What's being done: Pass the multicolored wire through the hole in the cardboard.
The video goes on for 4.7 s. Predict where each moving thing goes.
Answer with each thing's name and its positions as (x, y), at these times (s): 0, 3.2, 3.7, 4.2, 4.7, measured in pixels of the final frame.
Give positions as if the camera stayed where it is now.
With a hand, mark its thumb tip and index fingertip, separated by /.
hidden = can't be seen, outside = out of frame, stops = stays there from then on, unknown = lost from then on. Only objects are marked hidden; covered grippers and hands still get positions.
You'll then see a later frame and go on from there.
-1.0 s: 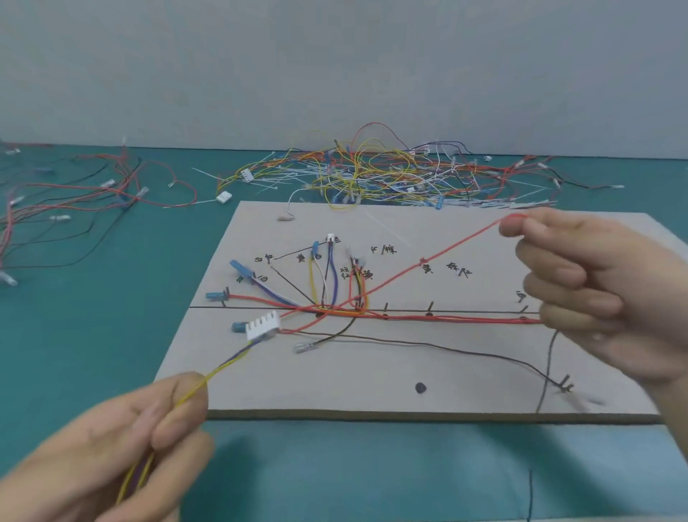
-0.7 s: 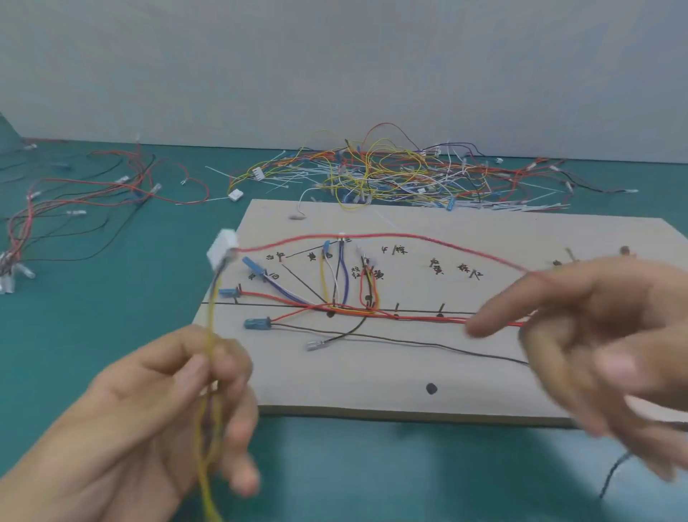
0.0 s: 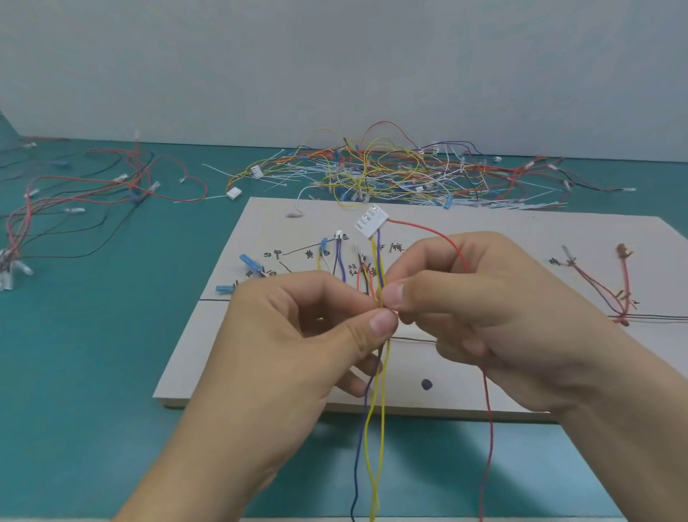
multicolored wire harness with white connector: (380, 280) hidden (305, 298) (266, 281) (290, 273)

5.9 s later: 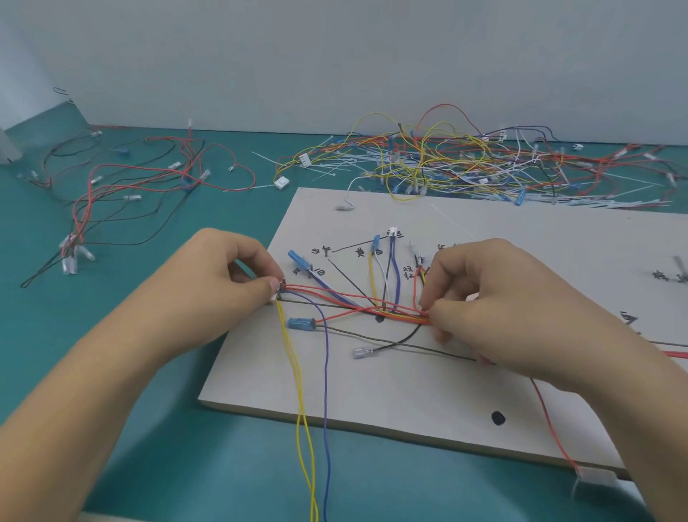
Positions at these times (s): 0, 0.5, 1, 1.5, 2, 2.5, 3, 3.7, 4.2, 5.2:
multicolored wire harness with white connector: (355, 299) (359, 292) (400, 312) (424, 313) (451, 318) (475, 321) (485, 321) (516, 324) stops
left hand: (278, 278)/(287, 279) (282, 280)/(295, 264) (393, 309)/(391, 306) (397, 307)/(390, 306) (429, 312)/(422, 301) (460, 319)/(455, 319) (461, 316)/(459, 316) (448, 315)/(509, 331) stops
right hand: (438, 306)/(422, 307) (448, 294)/(441, 281) (441, 309)/(448, 297) (494, 312)/(512, 321) (510, 320)/(544, 329) (526, 320)/(566, 328) (549, 313)/(587, 313) (560, 290)/(568, 293) (581, 287)/(583, 296) (548, 270)/(562, 286)

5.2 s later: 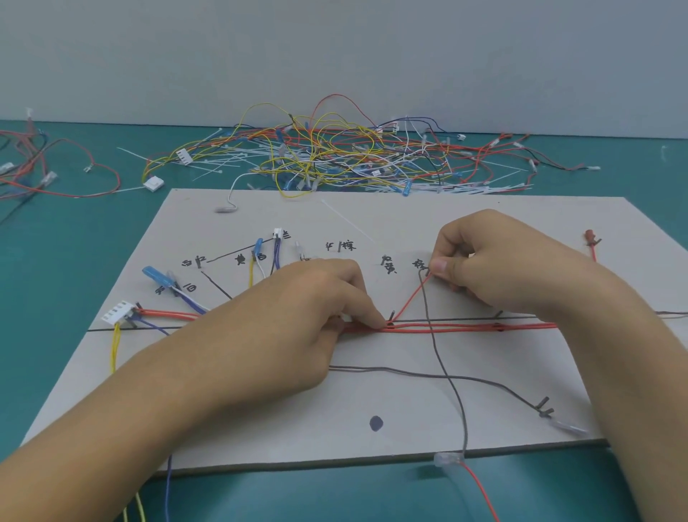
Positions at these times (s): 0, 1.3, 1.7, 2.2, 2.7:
left hand: (327, 317)/(392, 324) (330, 330)/(390, 319) (328, 329)/(388, 314) (335, 319)/(391, 319) (343, 329)/(399, 319)

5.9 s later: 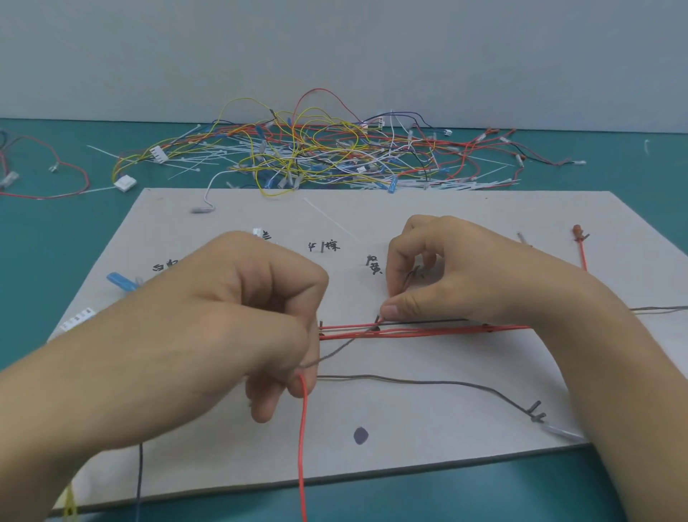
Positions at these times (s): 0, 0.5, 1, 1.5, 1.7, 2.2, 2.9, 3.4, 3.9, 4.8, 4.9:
left hand: (314, 370)/(290, 361) (256, 279)/(266, 278) (270, 242)/(273, 239) (299, 225)/(303, 224) (314, 229)/(322, 223) (316, 232)/(322, 224) (314, 233)/(321, 224) (311, 239)/(325, 234) (309, 273)/(327, 268) (367, 313)/(362, 319) (367, 313)/(360, 318)
right hand: (376, 312)/(391, 291) (377, 312)/(390, 298) (377, 316)/(388, 302) (376, 317)/(386, 300) (377, 316)/(385, 296) (375, 316)/(377, 291) (375, 317)/(379, 292) (376, 317)/(377, 291) (377, 315)/(378, 292) (380, 290)/(398, 288) (376, 305)/(400, 303)

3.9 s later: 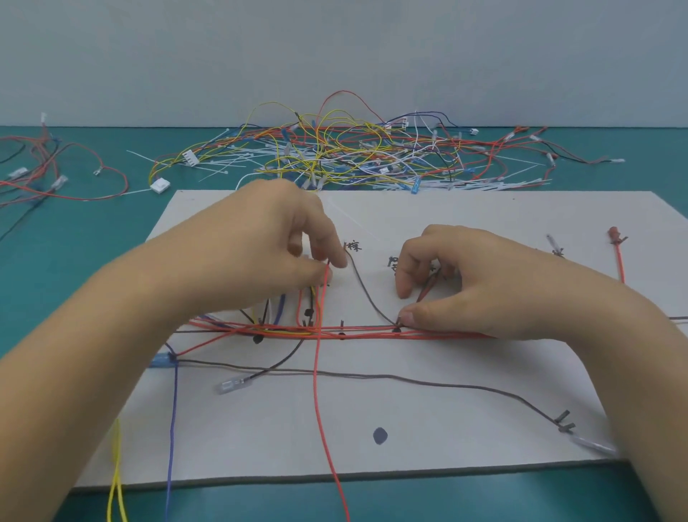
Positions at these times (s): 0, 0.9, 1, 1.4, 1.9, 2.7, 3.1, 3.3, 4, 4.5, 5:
multicolored wire harness with white connector: (376, 326) (386, 328) (386, 328) (388, 331) (394, 337) (401, 332) (402, 332) (406, 333) (409, 326) stops
left hand: (331, 273)/(349, 269) (388, 314)/(383, 319) (388, 314)/(381, 319) (387, 328)/(400, 323) (396, 320)/(392, 319) (399, 317)/(405, 322) (400, 316)/(406, 321) (400, 319)/(414, 323) (402, 311)/(404, 318) (402, 313)/(405, 323) (406, 316)/(406, 322)
right hand: (398, 315)/(400, 293) (401, 291)/(419, 289) (397, 306)/(421, 305) (429, 332)/(405, 325) (384, 392)/(407, 360) (442, 411)/(431, 384) (442, 341)/(446, 343) (453, 315)/(445, 320) (507, 316)/(521, 316) (511, 320)/(516, 316) (516, 316)/(529, 322)

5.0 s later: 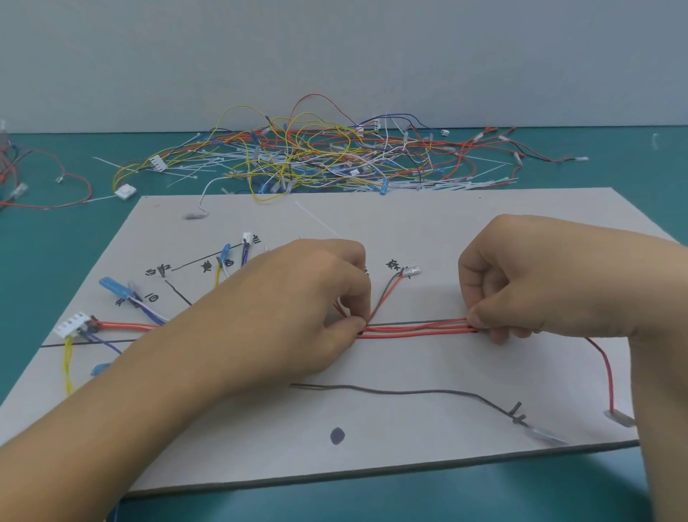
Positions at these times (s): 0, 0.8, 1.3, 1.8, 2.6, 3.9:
multicolored wire harness with white connector: (369, 326) (268, 321) (268, 319) (304, 318) (377, 317) (364, 314)
cardboard wiring board with pegs: (411, 308) (313, 304) (307, 300) stops
left hand: (366, 315)/(366, 322) (257, 317)/(257, 325) (265, 323)/(264, 310) (300, 320)/(291, 300) (363, 313)/(369, 310) (341, 313)/(346, 324)
right hand: (476, 312)/(487, 317) (371, 312)/(383, 305) (391, 307)/(399, 311) (433, 301)/(435, 302) (477, 313)/(479, 310) (474, 296)/(462, 305)

